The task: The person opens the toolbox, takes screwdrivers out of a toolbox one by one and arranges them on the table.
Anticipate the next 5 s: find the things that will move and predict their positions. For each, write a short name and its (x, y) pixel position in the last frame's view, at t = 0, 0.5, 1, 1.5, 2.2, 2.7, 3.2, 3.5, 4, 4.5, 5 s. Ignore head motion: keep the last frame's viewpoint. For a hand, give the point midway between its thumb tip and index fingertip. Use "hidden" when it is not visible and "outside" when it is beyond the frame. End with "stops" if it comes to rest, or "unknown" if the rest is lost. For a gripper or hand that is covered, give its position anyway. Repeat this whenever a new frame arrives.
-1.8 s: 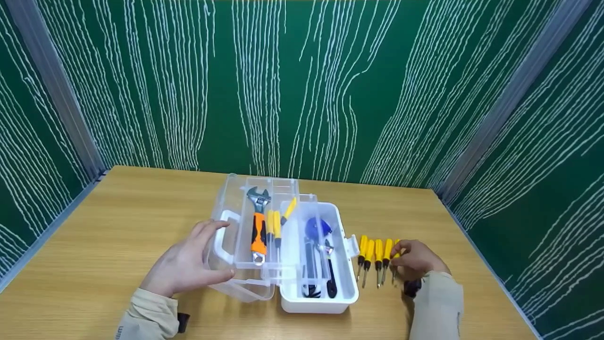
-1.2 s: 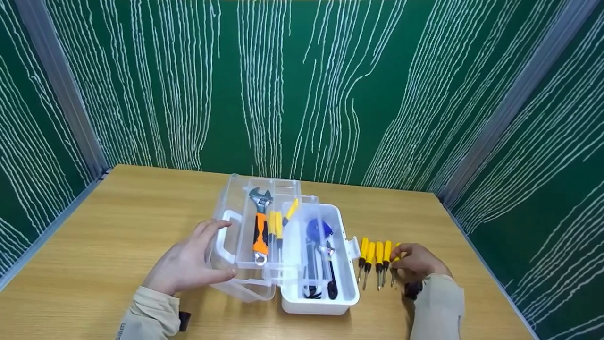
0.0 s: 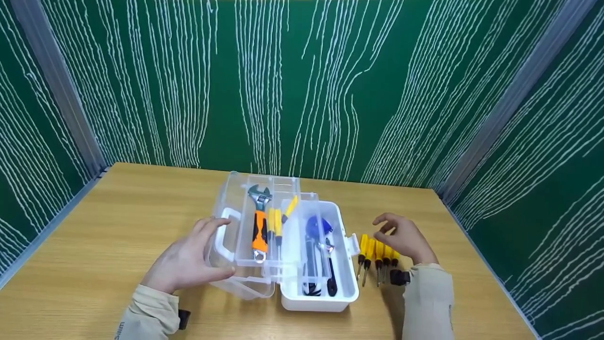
yellow-handled screwdriver: (288, 212) (288, 212) (288, 212) (288, 212) (288, 212) (288, 212) (290, 210) (294, 213) (296, 213) (302, 212) (301, 217)
right hand: (386, 228) (370, 221) (352, 220) (333, 219) (312, 211) (309, 212) (304, 216) (306, 213) (306, 219) (306, 224) (309, 228)

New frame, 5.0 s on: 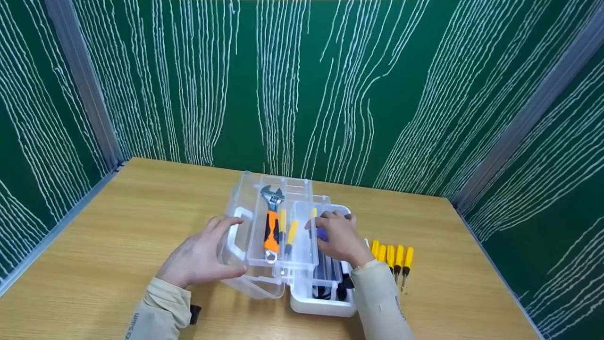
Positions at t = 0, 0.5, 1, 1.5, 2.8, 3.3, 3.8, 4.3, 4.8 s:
yellow-handled screwdriver: (314, 220) (315, 220) (317, 222) (317, 222) (347, 216) (362, 219) (382, 220) (404, 230) (418, 242)
right hand: (321, 231) (322, 232) (319, 233) (323, 231) (356, 222) (373, 226) (391, 226) (412, 233) (426, 246)

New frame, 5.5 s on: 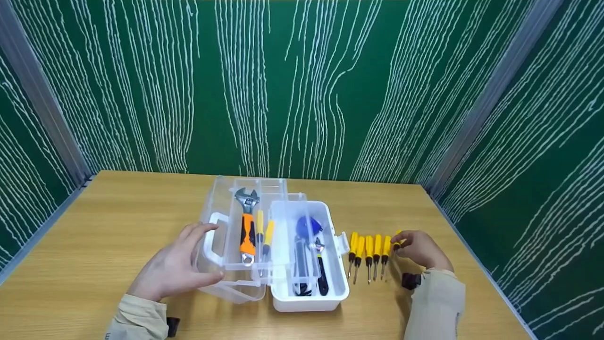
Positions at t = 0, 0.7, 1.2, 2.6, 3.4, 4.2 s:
left hand: (233, 248) (234, 247) (235, 247) (234, 242) (215, 232) (216, 229)
right hand: (407, 248) (409, 257) (406, 259) (396, 239) (365, 231) (353, 233)

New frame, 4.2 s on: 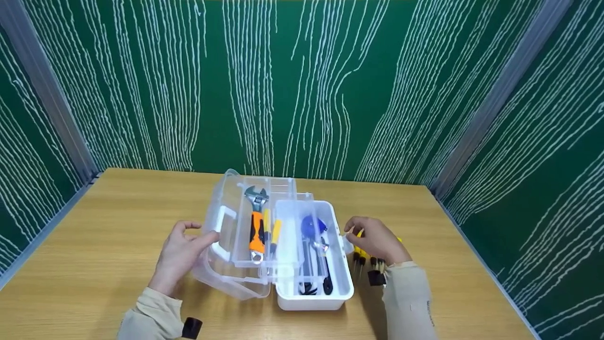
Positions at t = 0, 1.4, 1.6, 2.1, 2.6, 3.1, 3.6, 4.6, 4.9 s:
yellow-handled screwdriver: (275, 242) (275, 242) (275, 242) (275, 242) (275, 242) (275, 242) (275, 242) (275, 242) (311, 247)
left hand: (221, 227) (232, 233) stops
right hand: (357, 234) (353, 230) (354, 230) (353, 230) (352, 230) (350, 224) (342, 221) (324, 236) (322, 242)

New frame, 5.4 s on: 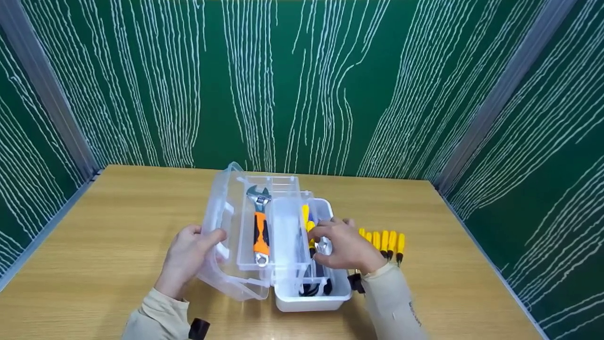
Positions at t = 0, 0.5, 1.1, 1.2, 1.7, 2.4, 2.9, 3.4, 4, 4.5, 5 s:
yellow-handled screwdriver: (311, 244) (311, 243) (311, 243) (311, 243) (311, 242) (314, 236) (340, 220) (360, 216) (363, 219) (360, 225) (356, 232)
right hand: (322, 247) (318, 250) (320, 248) (320, 247) (321, 246) (322, 243) (349, 227) (369, 219) (371, 221) (367, 227) (362, 233)

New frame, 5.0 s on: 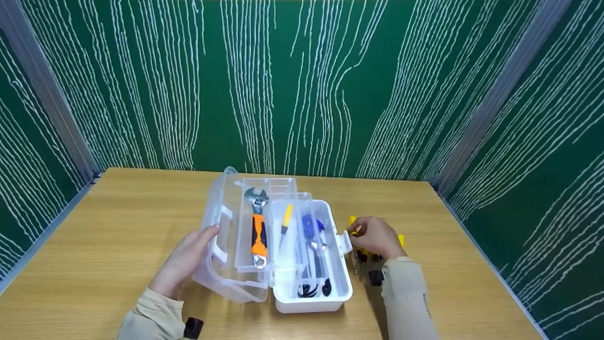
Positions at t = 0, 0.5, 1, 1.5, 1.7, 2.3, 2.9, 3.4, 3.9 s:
yellow-handled screwdriver: (286, 225) (286, 225) (286, 225) (286, 225) (286, 225) (286, 225) (308, 223) stops
right hand: (360, 235) (357, 238) (360, 241) (360, 243) (362, 233) (342, 217) (318, 229) stops

